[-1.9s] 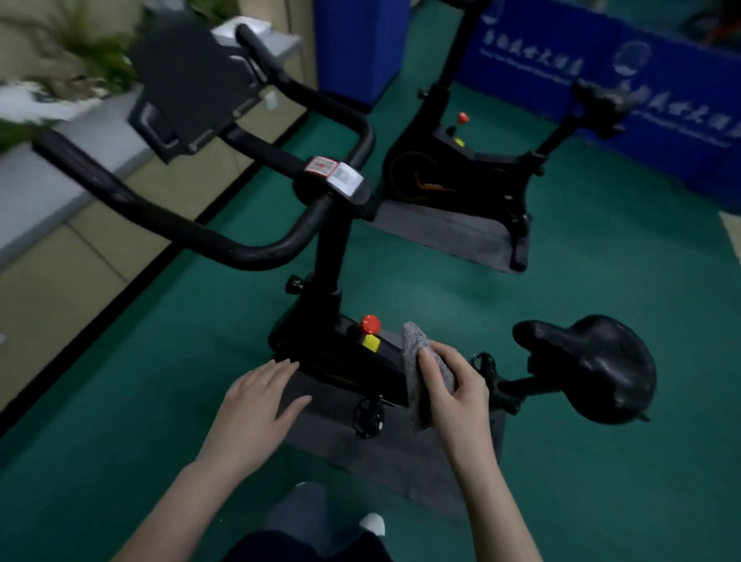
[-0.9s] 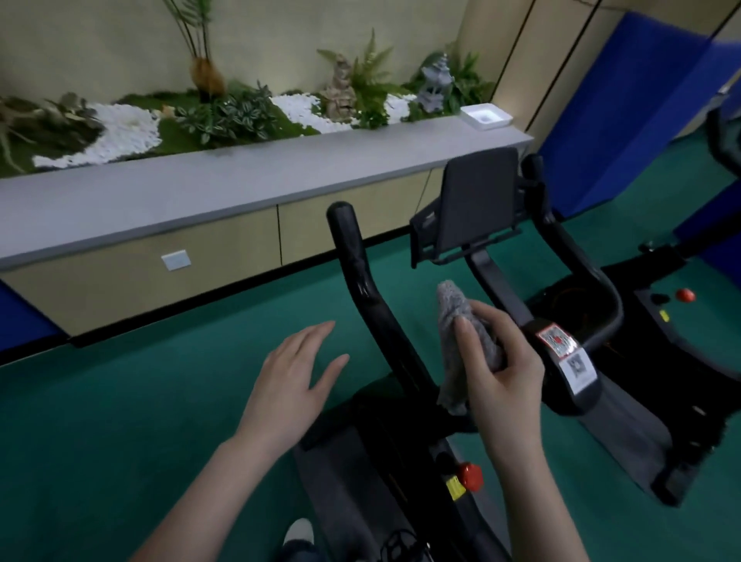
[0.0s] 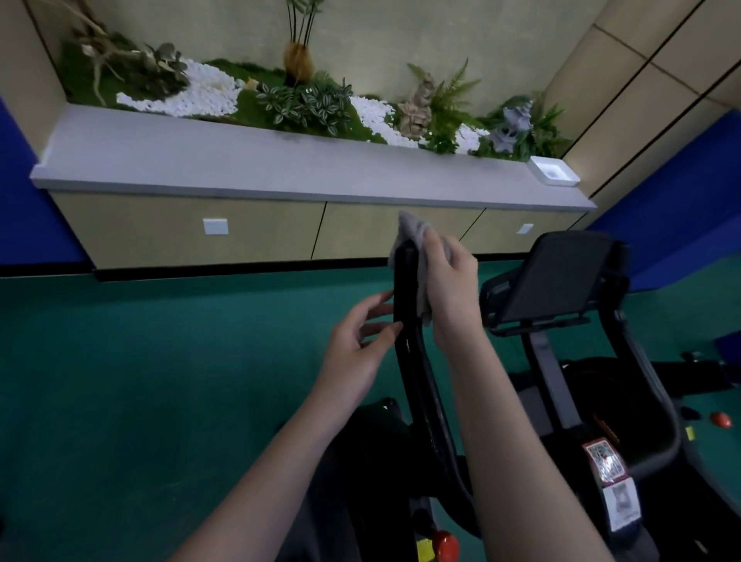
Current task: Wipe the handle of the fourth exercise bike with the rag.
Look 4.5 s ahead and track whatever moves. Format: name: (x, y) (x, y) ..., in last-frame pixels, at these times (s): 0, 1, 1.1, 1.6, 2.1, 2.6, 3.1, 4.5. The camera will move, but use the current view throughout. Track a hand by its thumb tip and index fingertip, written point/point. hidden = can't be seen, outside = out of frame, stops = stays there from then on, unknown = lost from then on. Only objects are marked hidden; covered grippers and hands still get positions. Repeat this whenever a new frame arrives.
gray rag: (417, 249) (433, 293) (425, 248) (381, 288) (389, 314) (383, 304) (403, 245) (421, 337)
left hand: (396, 323)/(398, 293) (393, 323)/(398, 292) (393, 325)/(398, 293) (398, 334)/(401, 313) (403, 344)/(402, 327) (404, 353)/(404, 337) (403, 344)/(401, 335) (389, 336)/(397, 329)
right hand: (427, 235)/(416, 263) (431, 290)/(436, 273) (422, 268)/(424, 243) (376, 284)/(376, 277) (380, 321)/(380, 315) (373, 305)/(379, 300) (396, 228)/(390, 231) (425, 315)/(419, 336)

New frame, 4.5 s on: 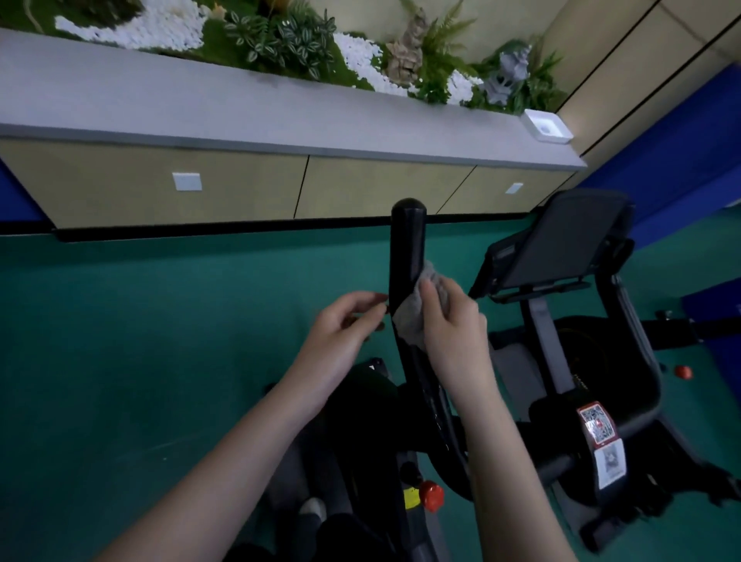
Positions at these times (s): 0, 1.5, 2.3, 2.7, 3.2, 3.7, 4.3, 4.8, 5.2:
gray rag: (418, 306) (426, 340) (434, 366) (435, 378) (433, 367) (440, 403) (431, 390) (374, 399) (377, 352)
left hand: (384, 305)/(393, 298) (432, 285)/(427, 276) (429, 278)/(415, 278) (424, 279)/(411, 278) (428, 275)/(415, 274) (430, 280)/(417, 279) (425, 279)/(416, 276) stops
right hand: (423, 282)/(416, 305) (425, 306)/(420, 300) (435, 328)/(419, 324) (432, 350)/(438, 348) (416, 363)/(437, 336) (432, 404)/(458, 391) (418, 411)/(447, 393) (381, 387)/(396, 400) (378, 325)/(395, 330)

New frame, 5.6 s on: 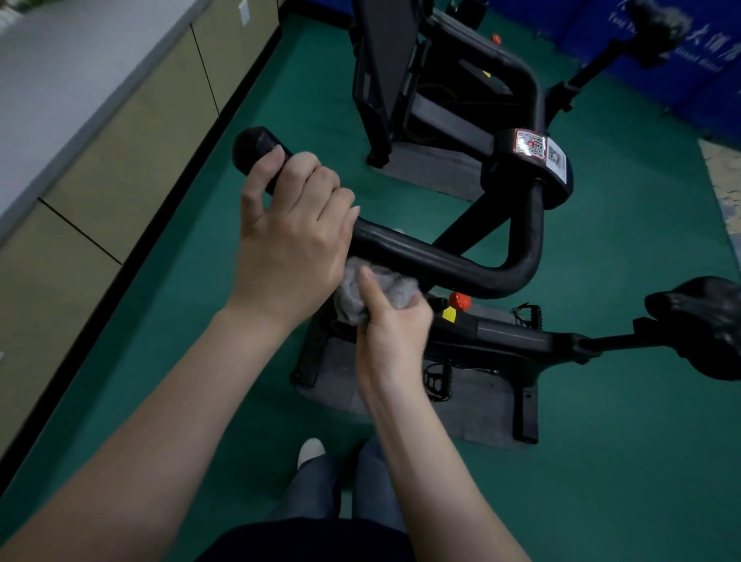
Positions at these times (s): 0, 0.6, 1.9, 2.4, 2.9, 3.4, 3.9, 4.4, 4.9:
gray rag: (373, 292) (415, 307) (466, 251) (481, 242) (491, 245) (525, 225) (534, 248) (557, 255) (522, 296)
left hand: (341, 192)/(326, 195) (340, 190)/(327, 195) (417, 239)/(405, 231) (419, 237)/(406, 233) (421, 233)/(406, 234) (438, 232)/(424, 243) (436, 231)/(420, 245) (440, 233)/(421, 245) (440, 238)/(422, 243)
right hand: (356, 272)/(365, 273) (408, 282)/(425, 304) (476, 261)/(455, 239) (463, 246)/(448, 245) (486, 254)/(465, 255) (534, 221)/(513, 214) (540, 263)/(537, 236) (531, 274)/(550, 245) (495, 307)/(526, 287)

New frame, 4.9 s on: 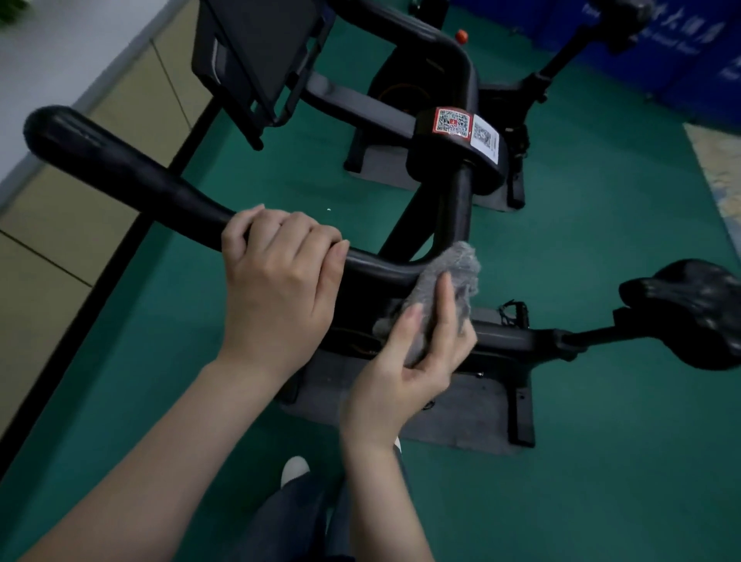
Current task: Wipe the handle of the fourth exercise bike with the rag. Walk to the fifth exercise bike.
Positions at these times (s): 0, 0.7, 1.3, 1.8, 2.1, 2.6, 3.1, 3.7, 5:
gray rag: (440, 292) (444, 260) (422, 305) (467, 269) (454, 197) (433, 177) (418, 235) (423, 224) (422, 391)
left hand: (332, 230)/(325, 238) (330, 233)/(325, 237) (326, 227)/(325, 238) (345, 226)/(337, 239) (340, 224)/(332, 247) (340, 227)/(334, 246) (343, 225)/(338, 247) (344, 227)/(338, 246) outside
right hand: (412, 307)/(442, 281) (420, 288)/(440, 264) (439, 285)/(466, 266) (475, 256)/(480, 239) (458, 234)/(453, 200) (454, 186)/(435, 185) (429, 218)/(410, 239) (443, 229)/(420, 228) (424, 384)/(402, 398)

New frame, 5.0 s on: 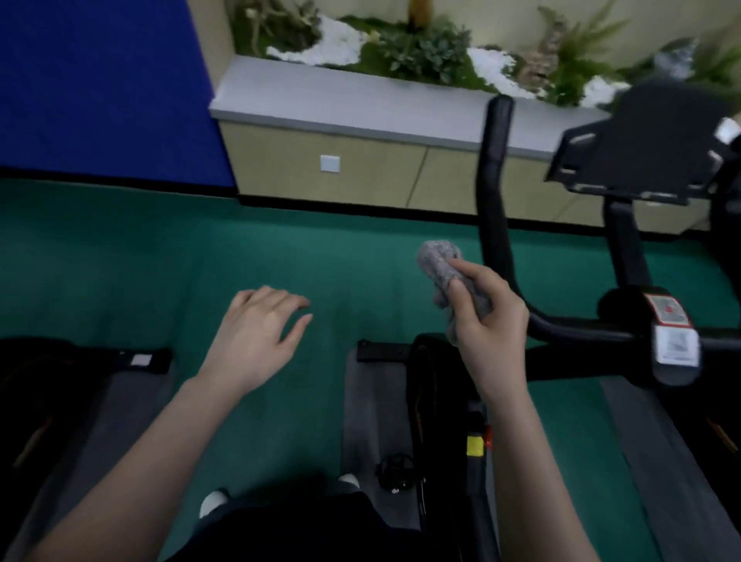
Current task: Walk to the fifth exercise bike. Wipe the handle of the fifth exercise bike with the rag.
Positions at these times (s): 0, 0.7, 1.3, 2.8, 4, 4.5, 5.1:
gray rag: (448, 278) outside outside outside outside outside outside
left hand: (307, 319)/(303, 312) outside outside outside outside outside outside
right hand: (451, 281)/(443, 262) outside outside outside outside outside outside

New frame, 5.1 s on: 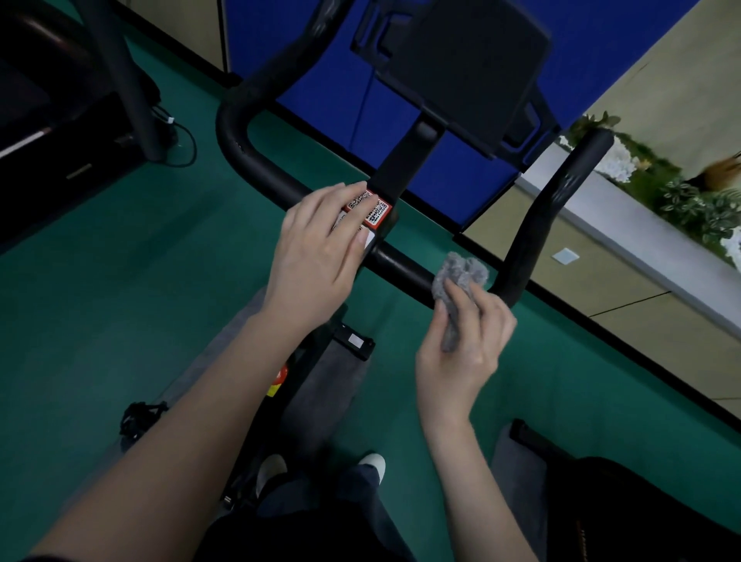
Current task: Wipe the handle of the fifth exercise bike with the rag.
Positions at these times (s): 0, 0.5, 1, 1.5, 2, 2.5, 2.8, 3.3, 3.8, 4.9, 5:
gray rag: (457, 287) (396, 344) (364, 312) (401, 334) (460, 354) (506, 292) (483, 269) (484, 276) (511, 290) (540, 278) (530, 257)
left hand: (359, 225)/(368, 196) (359, 224)/(369, 196) (359, 224)/(369, 196) (361, 224)/(370, 195) (449, 278)/(439, 261) (450, 280)/(432, 274) (448, 280)/(431, 273) (449, 280)/(434, 273) (449, 280)/(435, 274) (479, 290)/(458, 287) (481, 291)/(459, 289)
right hand: (448, 302)/(453, 284) (393, 338)/(419, 321) (361, 289)/(375, 284) (403, 313)/(406, 305) (464, 331)/(471, 338) (497, 304)/(507, 288) (500, 279)/(488, 263) (470, 285)/(455, 283) (505, 304)/(508, 285) (528, 290)/(546, 270) (522, 277)/(528, 252)

